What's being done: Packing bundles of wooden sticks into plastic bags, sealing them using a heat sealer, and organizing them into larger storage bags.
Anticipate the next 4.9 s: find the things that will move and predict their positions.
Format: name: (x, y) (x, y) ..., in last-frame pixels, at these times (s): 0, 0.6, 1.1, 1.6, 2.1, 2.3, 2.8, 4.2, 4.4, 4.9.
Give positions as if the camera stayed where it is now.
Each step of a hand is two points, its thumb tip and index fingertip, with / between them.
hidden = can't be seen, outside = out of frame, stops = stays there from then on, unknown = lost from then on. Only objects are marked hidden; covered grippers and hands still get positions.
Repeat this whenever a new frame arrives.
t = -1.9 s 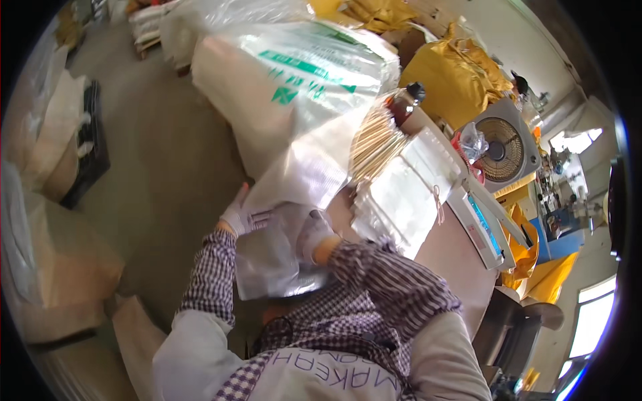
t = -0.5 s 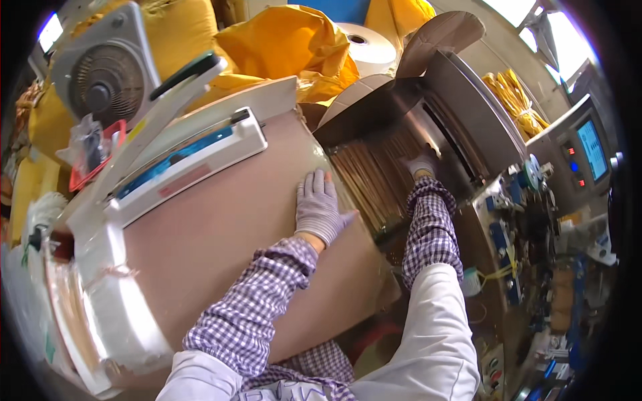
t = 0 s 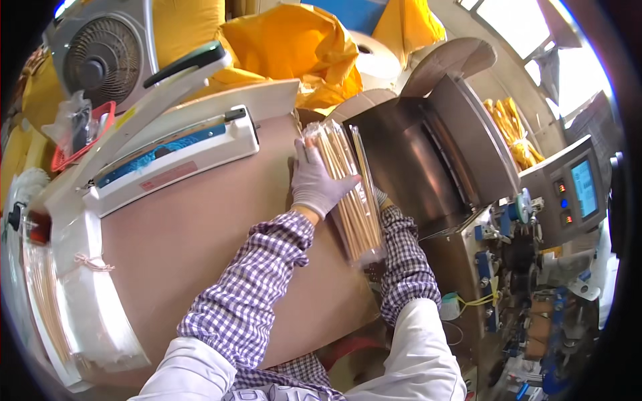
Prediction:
bundle of wrapped wooden sticks: (346, 190) (225, 275) (198, 288) (177, 303) (189, 288) (185, 286) (181, 284) outside outside outside
single wrapped stick pair: hidden (221, 258) (212, 255) (262, 170) hidden hidden hidden hidden hidden hidden
left hand: (354, 178)/(310, 137) (164, 233)/(178, 215) (184, 305)/(163, 280) (161, 308)/(140, 288) (162, 256)/(153, 251) (156, 248)/(162, 245) (146, 258)/(172, 250) (166, 384)/(199, 362) (128, 350)/(125, 341) (91, 342)/(102, 342)
right hand: (352, 178)/(343, 185) (234, 258)/(251, 209) (209, 182)/(240, 185) (264, 166)/(269, 177) (179, 275)/(206, 249) (154, 264)/(194, 234) (155, 256)/(188, 236) (167, 396)/(150, 376) (172, 379)/(169, 372) (137, 373)/(141, 369)

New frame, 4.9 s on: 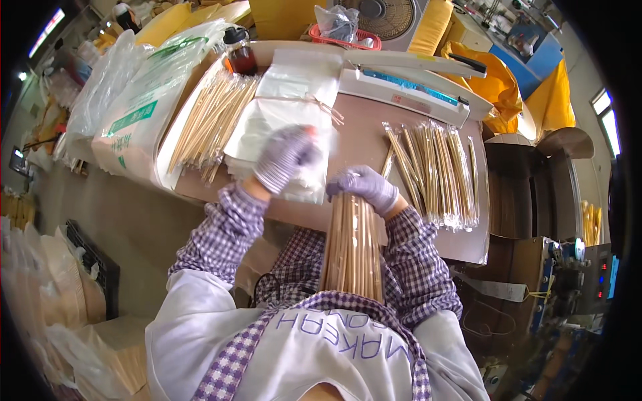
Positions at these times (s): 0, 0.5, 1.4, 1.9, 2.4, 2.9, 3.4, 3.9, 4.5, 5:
bundle of wrapped wooden sticks: (352, 241) (345, 241) (357, 191) (358, 152) (358, 152) (358, 152) (360, 145) (361, 191) (426, 133) (430, 173)
bundle of wrapped wooden sticks: (436, 172) (436, 172) (436, 172) (427, 176) (487, 137) (407, 246) (356, 242) (372, 240) hidden hidden
small clear plastic bag: (296, 160) (305, 143) (360, 163) (363, 136) (363, 136) (363, 136) (359, 135) (367, 178) (426, 126) (431, 156)
left hand: (316, 138)/(320, 148) (295, 176)/(296, 167) (385, 234)/(385, 222) (414, 145)/(409, 155) (459, 176)/(454, 112) (408, 230)/(418, 237) (356, 177)/(354, 174) (352, 249)/(345, 240) (389, 69)/(376, 72) (394, 60)/(393, 62)
right hand: (339, 186)/(332, 191) (323, 181)/(320, 186) (366, 224)/(359, 208) (427, 149)/(448, 152) (453, 165)/(477, 134) (439, 199)/(426, 162) (350, 187)/(353, 177) (390, 237)/(392, 228) (483, 117)/(479, 117) (513, 132)/(506, 124)

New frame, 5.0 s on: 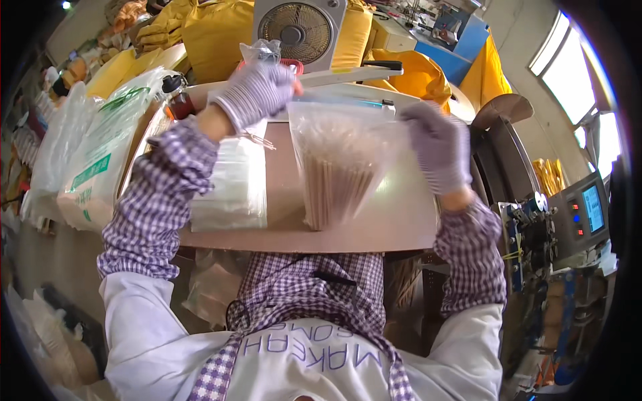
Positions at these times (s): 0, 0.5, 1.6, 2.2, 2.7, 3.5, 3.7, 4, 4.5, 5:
large translucent bag with green print: (212, 275) (212, 275) (212, 275) (212, 275) (203, 283) (211, 293) (191, 295) (164, 308) (157, 314) (147, 311)
bundle of wrapped wooden sticks: (339, 175) (340, 152) (337, 159) stops
small clear plastic bag: (339, 160) (341, 135) (337, 155) stops
heat sealer lever with black handle: (346, 74) (346, 74) (327, 91) (356, 71) (358, 69) (327, 83) stops
left hand: (299, 84)/(301, 86) (337, 159)/(319, 131) (297, 191)/(294, 187) (249, 342)/(230, 334) (269, 303)/(251, 289) (260, 322)/(261, 322) (198, 315)/(202, 313) (158, 325)/(163, 324) (157, 328)/(164, 328) (175, 312)/(186, 310)
right hand: (424, 116)/(414, 111) (389, 87)/(382, 82) (382, 112)/(376, 93) (410, 100)/(407, 76) (411, 99)/(411, 75) (284, 292)/(269, 289) (243, 302)/(226, 290) (190, 297)/(162, 278) (190, 298)/(183, 286) (189, 303)/(189, 299)

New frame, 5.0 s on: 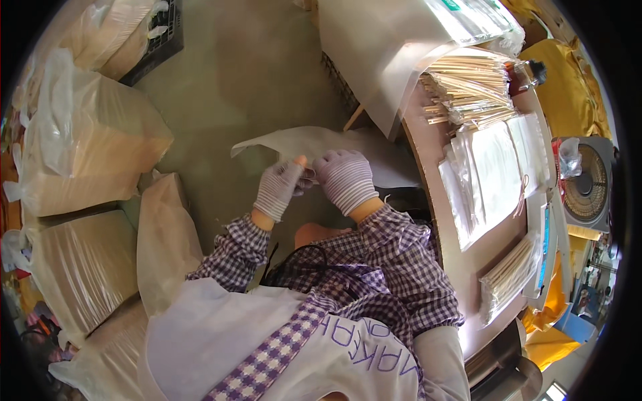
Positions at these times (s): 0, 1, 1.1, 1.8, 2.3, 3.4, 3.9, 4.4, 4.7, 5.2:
large translucent bag with green print: (319, 148) (311, 162) (300, 170) (363, 194) (362, 187) (333, 150) (335, 120) (456, 162) stops
bundle of wrapped wooden sticks: (508, 278) (508, 278) (508, 278) (501, 279) (494, 262) hidden hidden hidden hidden hidden
small clear plastic bag: (510, 276) (510, 276) (510, 276) (504, 277) (498, 262) hidden hidden hidden hidden hidden
left hand: (303, 162)/(307, 170) (271, 214)/(260, 208) (256, 180)/(224, 137) (291, 117)/(290, 111) (302, 105)/(295, 100) (293, 108)/(306, 114) (265, 19)/(270, 23) (480, 215)/(486, 192) (470, 341)/(484, 330) (493, 345)/(517, 323)
right hand: (322, 173)/(325, 169) (349, 83)/(358, 82) (318, 87)/(330, 82) (526, 258)/(538, 265) (515, 279)/(514, 270) (324, 178)/(326, 172) (430, 106)/(424, 104) (493, 248)/(512, 231) (487, 345)/(492, 355) (490, 345)/(483, 341)

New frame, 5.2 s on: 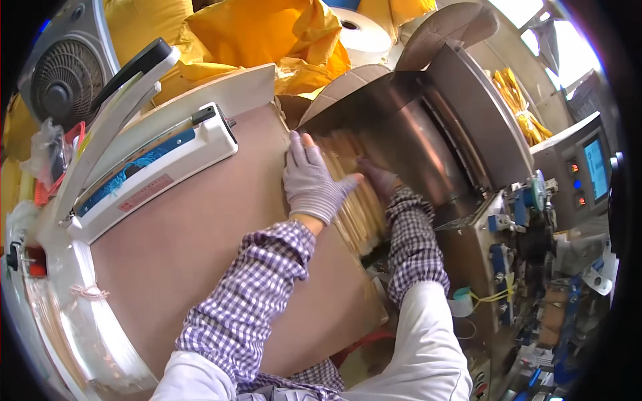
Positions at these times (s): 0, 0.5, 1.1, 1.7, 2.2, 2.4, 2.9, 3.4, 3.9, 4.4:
bundle of wrapped wooden sticks: (351, 190) (256, 256) (196, 283) (187, 303) (135, 376) outside (205, 394) (199, 395) outside (205, 386)
small clear plastic bag: hidden hidden hidden hidden hidden hidden (111, 321) (116, 366) (136, 338) (181, 355)
left hand: (353, 178)/(304, 135) (229, 249)/(197, 208) (142, 300)/(134, 284) (138, 316)/(155, 293) outside/(117, 400) outside (108, 352)/(102, 349) (97, 391)/(102, 380) (103, 361)/(104, 354) outside
right hand: (363, 161)/(360, 162) (251, 243)/(267, 199) (166, 303)/(182, 260) (139, 304)/(168, 275) outside/(98, 374) outside/(106, 398) (151, 384)/(145, 382) (138, 389)/(141, 384) outside outside/(209, 379)

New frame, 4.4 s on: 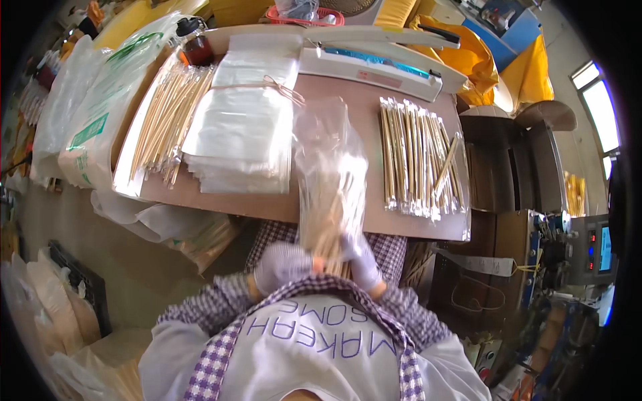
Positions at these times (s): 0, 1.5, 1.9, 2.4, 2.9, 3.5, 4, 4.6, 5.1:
bundle of wrapped wooden sticks: (331, 216) (318, 138) (318, 138) (330, 153) (331, 169) (388, 162) (381, 89) (371, 151) (377, 118)
bundle of wrapped wooden sticks: (421, 158) (411, 170) (363, 245) (367, 249) (338, 241) hidden hidden hidden hidden
small clear plastic bag: (329, 180) (321, 128) (321, 128) (331, 135) (331, 165) (393, 155) (384, 67) (374, 125) (379, 103)
left hand: (315, 263)/(320, 253) (398, 200)/(415, 158) (346, 225)/(341, 199) (343, 123)/(347, 124) (352, 233)/(360, 225) (375, 108)/(374, 99) outside (300, 39)/(308, 44) (365, 107)/(364, 89)
right hand: (346, 228)/(341, 210) (411, 182)/(445, 118) (388, 181)/(373, 178) (390, 179)/(376, 180) (352, 238)/(355, 216) (408, 126)/(406, 107) (457, 30)/(452, 28) (450, 89)/(446, 80) (443, 37)/(444, 32)

